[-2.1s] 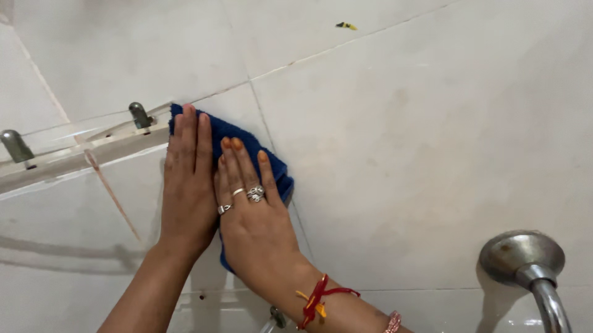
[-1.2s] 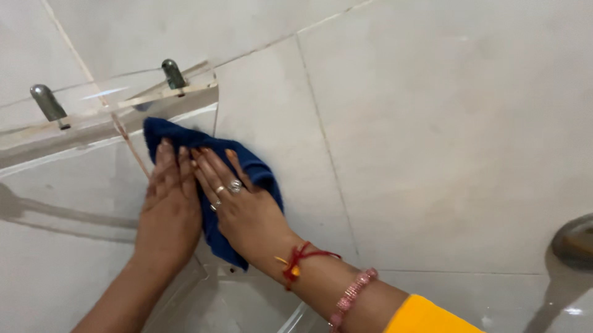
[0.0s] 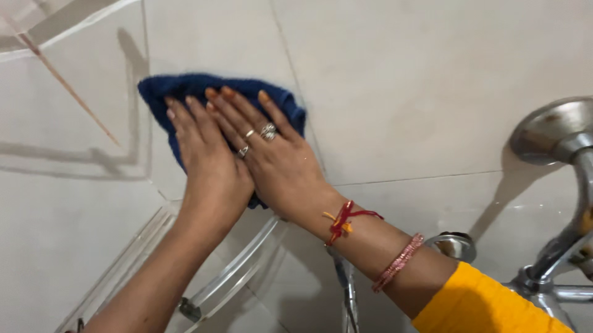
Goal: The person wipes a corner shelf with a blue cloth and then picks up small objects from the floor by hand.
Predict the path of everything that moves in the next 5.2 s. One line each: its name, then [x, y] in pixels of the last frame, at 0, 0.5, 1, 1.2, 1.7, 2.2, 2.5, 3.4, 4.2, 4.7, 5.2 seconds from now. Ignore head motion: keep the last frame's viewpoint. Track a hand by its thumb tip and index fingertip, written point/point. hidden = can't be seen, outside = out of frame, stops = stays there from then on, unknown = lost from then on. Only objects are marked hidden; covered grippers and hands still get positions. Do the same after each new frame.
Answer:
blue cloth: [227, 111] [162, 45] [91, 100] [77, 112] [20, 119] outside outside outside [76, 16] outside outside
left hand: [233, 153]/[187, 98] [151, 74]/[107, 12] [43, 91]/[57, 78] [35, 102]/[50, 81] outside outside outside outside [2, 53]/[11, 10] outside outside
right hand: [247, 153]/[210, 105] [181, 85]/[134, 24] [119, 147]/[107, 96] [87, 149]/[131, 89] [58, 99]/[61, 90] outside outside [74, 19]/[41, 7] outside outside [11, 14]/outside

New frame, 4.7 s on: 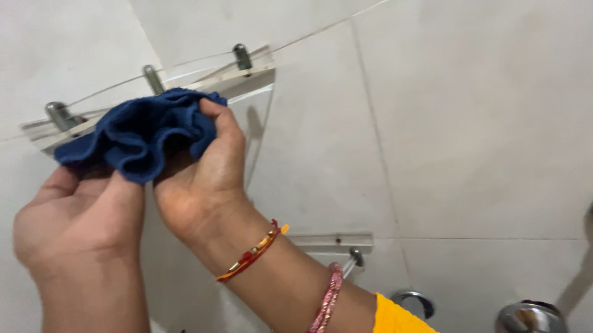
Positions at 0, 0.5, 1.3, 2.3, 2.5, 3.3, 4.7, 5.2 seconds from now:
blue cloth: [144, 132] [143, 135] [132, 148] [38, 243] [10, 215] [169, 237] [215, 206] [249, 271]
left hand: [66, 166]/[83, 126] [77, 162]/[83, 127] [60, 174]/[82, 147] outside [30, 271]/[13, 225] [167, 265]/[172, 238] [207, 240]/[213, 200] [234, 285]/[228, 273]
right hand: [207, 103]/[185, 100] [211, 103]/[189, 98] [192, 116]/[164, 113] [33, 319]/[11, 241] [1, 307]/outside [137, 315]/[127, 257] [241, 228]/[215, 190] [266, 278]/[246, 260]

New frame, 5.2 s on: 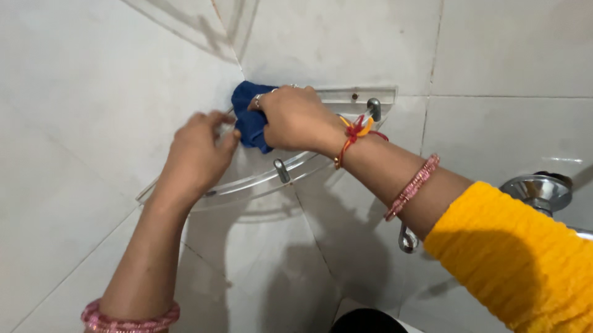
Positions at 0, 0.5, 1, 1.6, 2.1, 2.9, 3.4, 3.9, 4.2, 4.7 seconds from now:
blue cloth: [254, 114] [248, 128] [244, 131] [230, 133] [254, 137] stops
bunch of small dark metal hair clips: [195, 191] [195, 191] [195, 191] [195, 191] [187, 195] [172, 201] [161, 194] [158, 153] [154, 147] [164, 152]
left hand: [237, 130]/[232, 119] [213, 180]/[199, 192] [182, 209]/[190, 190] [182, 207]/[183, 195] [168, 213]/[180, 186] [172, 210]/[163, 189] [153, 201]/[135, 172] [164, 160]/[147, 136] [156, 153]/[134, 138] [163, 158]/[156, 144]
right hand: [271, 128]/[251, 109] [271, 140]/[247, 123] [270, 140]/[247, 123] [201, 180]/[191, 147] [190, 214]/[190, 184] [170, 188]/[209, 187] [179, 180]/[184, 175] [168, 153]/[157, 145] [169, 151]/[154, 138] [168, 153]/[162, 145]

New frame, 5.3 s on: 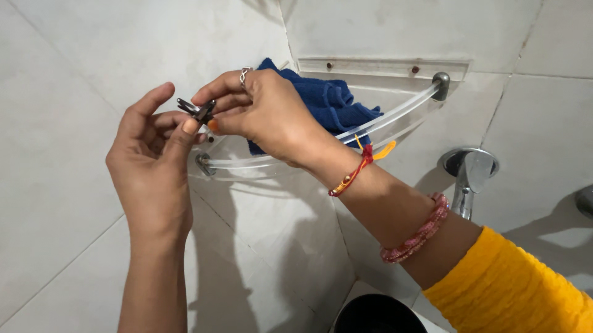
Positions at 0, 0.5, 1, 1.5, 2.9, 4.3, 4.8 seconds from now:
bunch of small dark metal hair clips: [198, 112] [198, 110] [204, 109] [202, 106] [246, 256] [484, 72] [529, 8]
left hand: [197, 121]/[172, 90] [195, 115]/[195, 118] [207, 116]/[197, 95] [195, 112]/[184, 98] [236, 271]/[231, 261] [488, 73]/[474, 80] [539, 6]/[522, 16]
right hand: [212, 125]/[199, 102] [211, 111]/[204, 101] [213, 112]/[207, 100] [212, 107]/[209, 98] [264, 234]/[254, 235] [500, 50]/[482, 63] outside/[529, 2]

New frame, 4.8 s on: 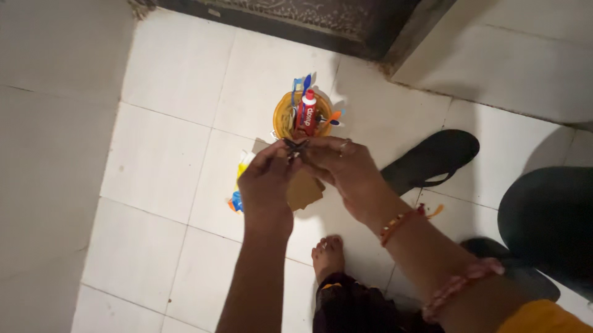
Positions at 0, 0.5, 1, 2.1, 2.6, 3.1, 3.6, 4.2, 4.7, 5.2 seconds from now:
bunch of small dark metal hair clips: [295, 147] [271, 146] [269, 147] [293, 152] [300, 153] [291, 129] hidden hidden hidden hidden
left hand: [283, 152]/[287, 144] [261, 154]/[262, 145] [261, 158]/[262, 145] [286, 156]/[288, 149] [291, 155]/[294, 146] [281, 136]/[286, 126] [280, 132]/[280, 123] [299, 112]/[290, 98] [314, 121]/[316, 73] [268, 118]/[273, 73]
right hand: [311, 151]/[301, 145] [282, 158]/[276, 142] [282, 157]/[277, 140] [292, 164]/[292, 136] [300, 165]/[297, 139] [301, 129]/[296, 111] [300, 131]/[292, 113] [311, 128]/[319, 101] [328, 122]/[328, 75] [272, 123]/[276, 78]

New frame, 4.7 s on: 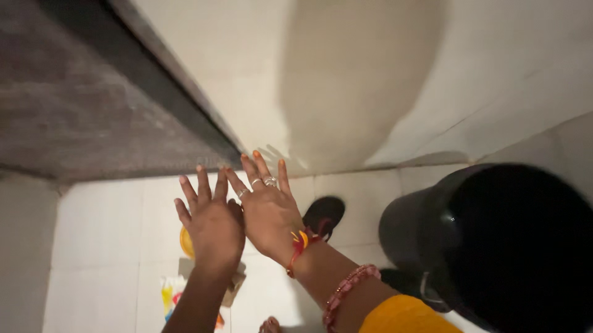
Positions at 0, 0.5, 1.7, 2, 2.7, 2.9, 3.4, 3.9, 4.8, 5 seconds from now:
blue cloth: hidden hidden [145, 218] [107, 187] [24, 164] [37, 158] [46, 207] [53, 155] [23, 168] [47, 155]
left hand: [234, 206]/[223, 168] [196, 215]/[189, 179] [126, 199]/[124, 171] [105, 185]/[124, 169] [29, 161]/[47, 141] [42, 162]/[74, 148] [37, 194]/[70, 188] [48, 159]/[70, 140] [20, 167]/[39, 153] [41, 152]/[62, 144]
right hand: [242, 205]/[230, 169] [198, 221]/[189, 184] [116, 211]/[117, 183] [78, 207]/[105, 180] [13, 175]/[38, 143] [32, 171]/[52, 144] [8, 205]/[28, 198] [41, 157]/[74, 137] [38, 181]/[61, 160] [46, 166]/[68, 142]

